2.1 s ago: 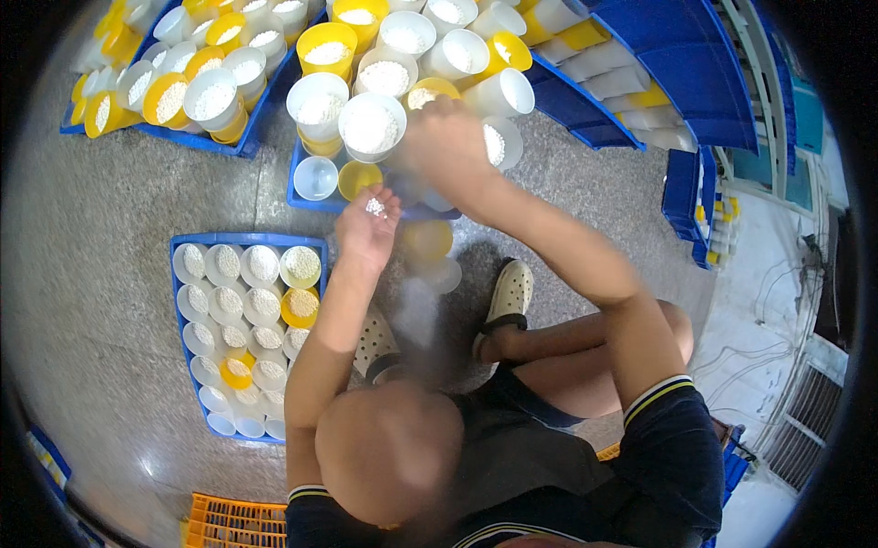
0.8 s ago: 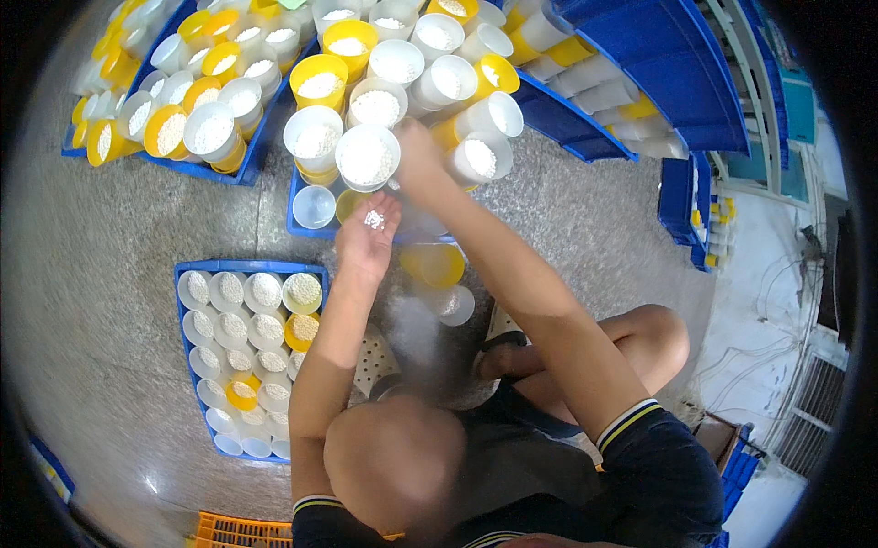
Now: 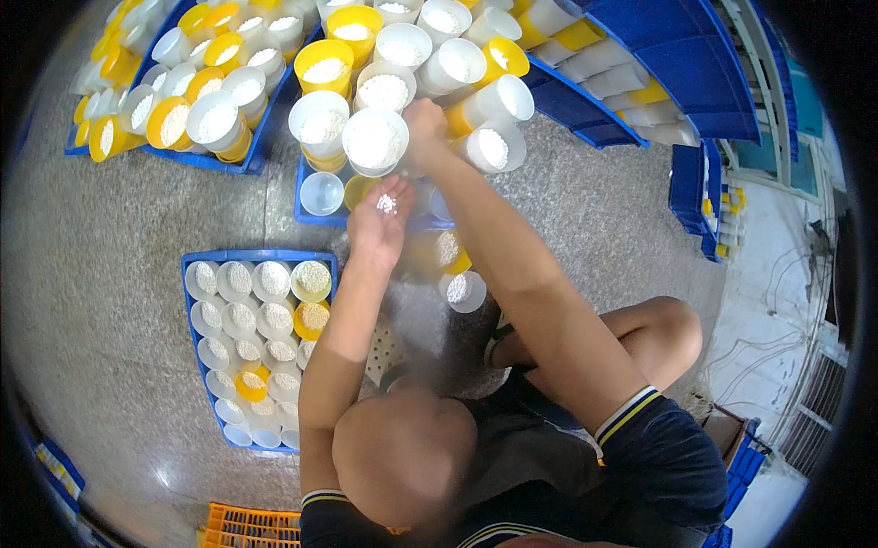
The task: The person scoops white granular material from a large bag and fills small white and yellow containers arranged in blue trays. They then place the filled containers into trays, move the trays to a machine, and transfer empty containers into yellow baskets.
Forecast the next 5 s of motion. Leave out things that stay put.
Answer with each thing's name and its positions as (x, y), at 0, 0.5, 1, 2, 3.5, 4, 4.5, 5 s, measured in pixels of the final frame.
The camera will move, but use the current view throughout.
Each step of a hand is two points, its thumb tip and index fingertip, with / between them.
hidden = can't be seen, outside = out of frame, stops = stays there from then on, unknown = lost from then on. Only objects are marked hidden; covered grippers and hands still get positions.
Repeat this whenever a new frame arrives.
handful of white granules: (387, 204) (395, 197) (386, 213) (389, 213) (371, 219) (357, 223) (333, 211) (307, 190)
pair of yellow and white cups: (456, 270) (456, 270) (456, 270) (456, 270) (431, 261) (449, 152) (460, 149) hidden
left hand: (379, 184)/(394, 178) (377, 180)/(398, 173) (376, 192)/(392, 187) (373, 194)/(385, 191) (355, 198)/(367, 197) (339, 203)/(350, 200) (313, 193)/(325, 189) (282, 173)/(298, 165)
right hand: (407, 111)/(402, 119) (406, 179)/(405, 173) (395, 150)/(394, 152) (425, 230)/(406, 212) (440, 274)/(442, 268) (484, 163)/(487, 155) (441, 103)/(440, 102) (317, 64)/(315, 64)

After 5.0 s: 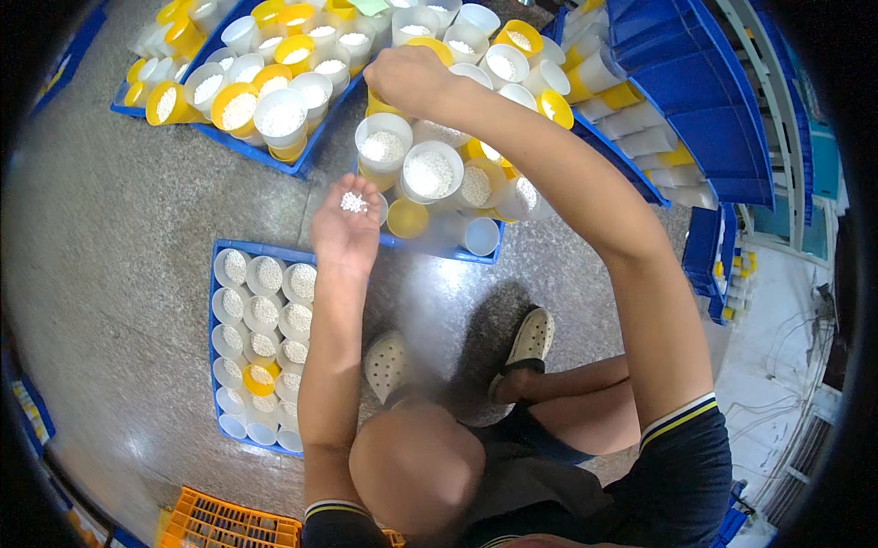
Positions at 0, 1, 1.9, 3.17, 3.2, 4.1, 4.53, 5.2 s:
handful of white granules: (354, 203) (351, 198) (319, 221) (347, 200) (347, 200) (347, 191) (346, 202) (363, 198)
pair of yellow and white cups: (384, 121) (390, 109) (374, 149) (407, 301) stops
left hand: (333, 182)/(349, 177) (330, 177)/(345, 170) (299, 202)/(308, 198) (326, 184)/(341, 174) (326, 183)/(341, 174) (326, 173)/(342, 163) (329, 183)/(339, 176) (346, 182)/(357, 174)
right hand: (384, 85)/(381, 85) (373, 140)/(371, 137) (428, 166)/(421, 150) (380, 110)/(379, 108) (382, 110)/(380, 108) (368, 146)/(361, 141) (380, 161)/(381, 153) (385, 167)/(385, 158)

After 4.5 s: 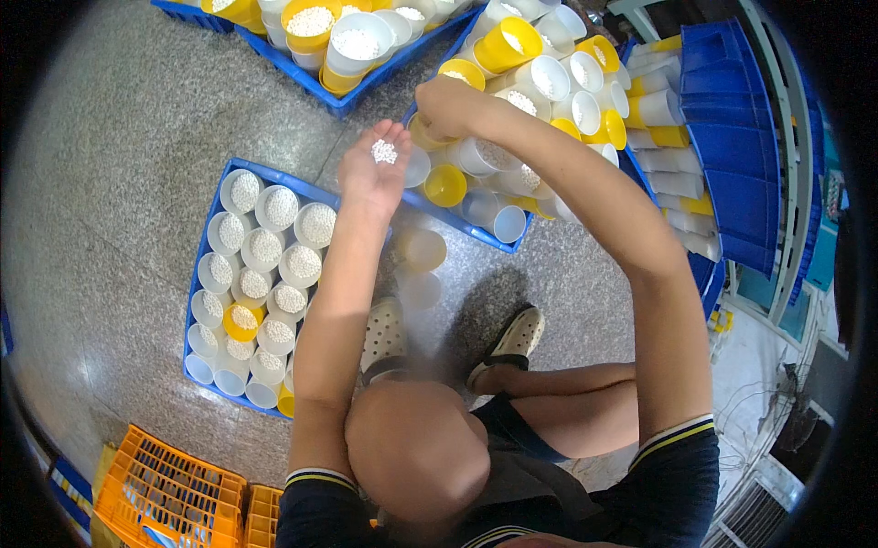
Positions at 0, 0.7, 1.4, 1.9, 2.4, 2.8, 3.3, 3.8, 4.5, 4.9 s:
handful of white granules: (384, 152) (400, 154) (398, 154) (365, 164) (363, 170) (378, 162) (401, 154) (401, 153) (404, 146) (386, 163)
pair of yellow cups: (446, 101) (446, 101) (441, 112) (446, 146) (432, 278) stops
left hand: (372, 128)/(385, 124) (388, 132)/(401, 128) (385, 132)/(400, 126) (352, 148)/(363, 140) (349, 150)/(361, 146) (365, 144)/(375, 138) (388, 133)/(399, 131) (384, 135)/(400, 130) (389, 125)/(402, 120) (371, 143)/(383, 139)
right hand: (431, 122)/(434, 114) (433, 129)/(434, 120) (442, 92)/(444, 81) (497, 145)/(504, 136) (457, 283)/(451, 276) (444, 90)/(443, 85) (449, 105)/(450, 104) (450, 95)/(452, 93) (419, 117)/(418, 114) (432, 143)/(436, 141)

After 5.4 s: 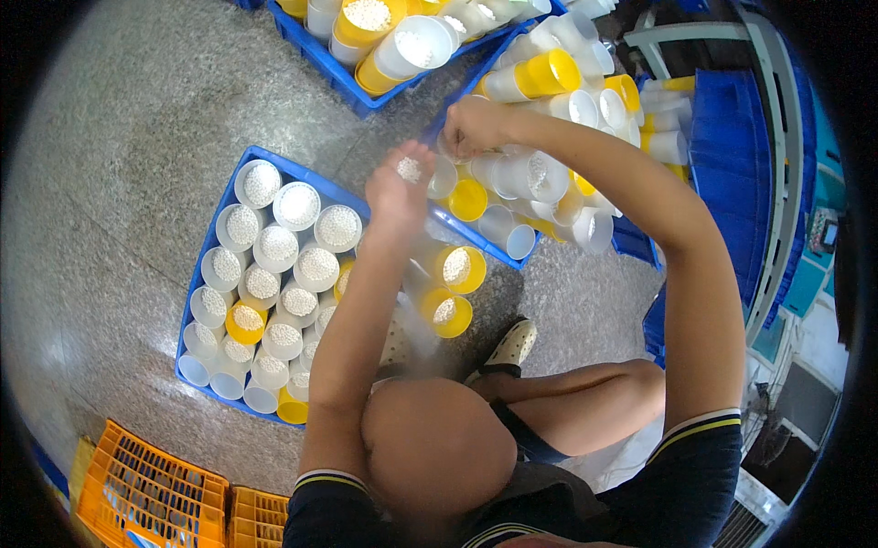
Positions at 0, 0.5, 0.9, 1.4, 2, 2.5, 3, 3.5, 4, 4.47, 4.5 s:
handful of white granules: (409, 170) (410, 168) (409, 169) (410, 171) (401, 174) (372, 176) (364, 184) (328, 218) hidden hidden hidden
pair of yellow and white cups: (446, 286) (446, 286) (446, 286) (446, 286) (446, 286) (446, 286) (446, 286) (443, 281) (517, 111) (507, 109) (507, 109)
pair of yellow cups: (451, 289) (451, 289) (451, 289) (451, 289) (449, 292) (496, 159) (486, 136) (492, 145) stops
left hand: (397, 148)/(410, 144) (400, 146)/(412, 142) (397, 148)/(410, 146) (396, 149)/(411, 144) (391, 152)/(402, 148) (355, 153)/(367, 147) (348, 161)/(359, 158) (317, 182)/(321, 204) (167, 396)/(179, 401) (228, 378)/(236, 364) (226, 378)/(234, 364)
right hand: (460, 150)/(464, 152) (459, 144)/(452, 141) (454, 148)/(460, 144) (456, 131)/(460, 132) (471, 300)/(466, 289) (522, 150)/(537, 143) (494, 134)/(495, 119) (454, 283)/(452, 275) (520, 109)/(543, 106) (330, 201)/(340, 179) (322, 202)/(334, 181)

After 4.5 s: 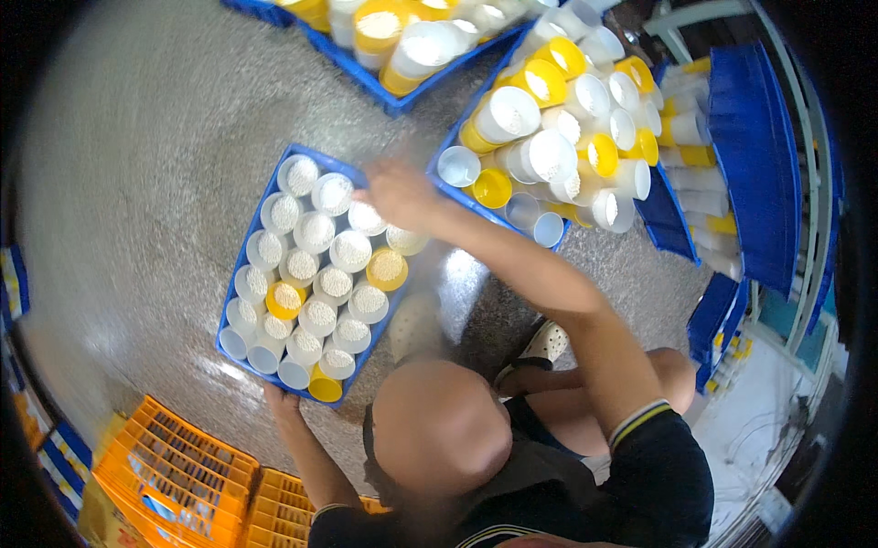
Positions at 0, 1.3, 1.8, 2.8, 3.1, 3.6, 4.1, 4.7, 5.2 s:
blue tray of filled cups: (321, 273) (578, 136) (621, 118) stops
left hand: (267, 361)/(276, 349) (483, 252)/(490, 246) (637, 233)/(662, 262) unknown
right hand: (356, 193)/(369, 175) (617, 60)/(617, 77) (712, 145)/(684, 146) unknown

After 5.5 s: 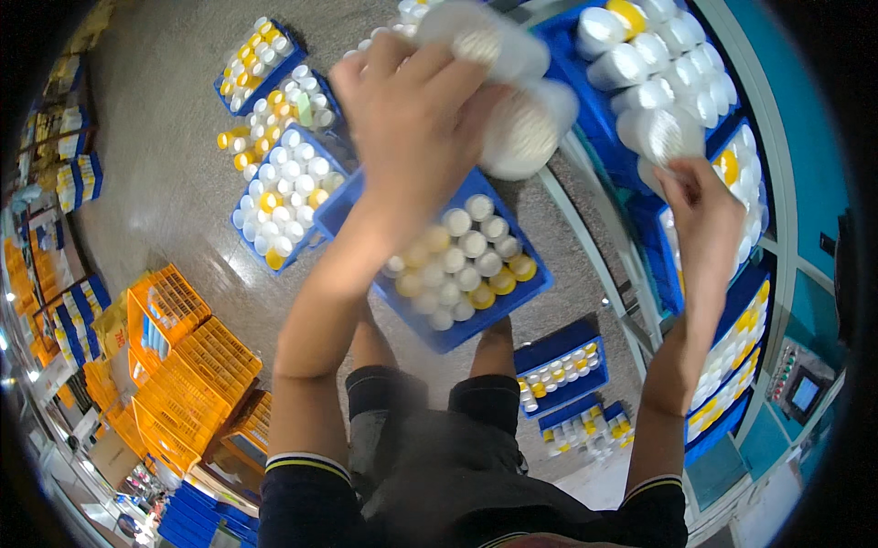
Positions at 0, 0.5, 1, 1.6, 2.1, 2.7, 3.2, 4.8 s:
bunch of white cups: (501, 89) (243, 237) (274, 174) (330, 178) hidden hidden hidden hidden
bunch of white cups: (661, 144) (287, 264) (310, 234) hidden hidden hidden hidden hidden
bunch of white cups: (680, 239) (680, 239) (680, 239) (680, 239) (680, 239) (689, 241) (323, 226) (272, 174)
pair of yellow and white cups: (694, 291) (694, 291) (694, 291) (694, 291) (694, 291) (695, 277) (481, 333) hidden
left hand: (481, 96)/(471, 88) (244, 239)/(242, 238) (282, 190)/(286, 185) (322, 197)/(325, 195) (636, 245)/(647, 222) (690, 232)/(686, 226) (309, 243)/(306, 235) (261, 181)/(262, 174)
right hand: (659, 177)/(672, 170) (299, 271)/(306, 270) (302, 244)/(309, 240) (296, 260)/(305, 250) (666, 305)/(688, 294) (671, 294)/(685, 286) (482, 368)/(493, 355) (270, 250)/(275, 246)

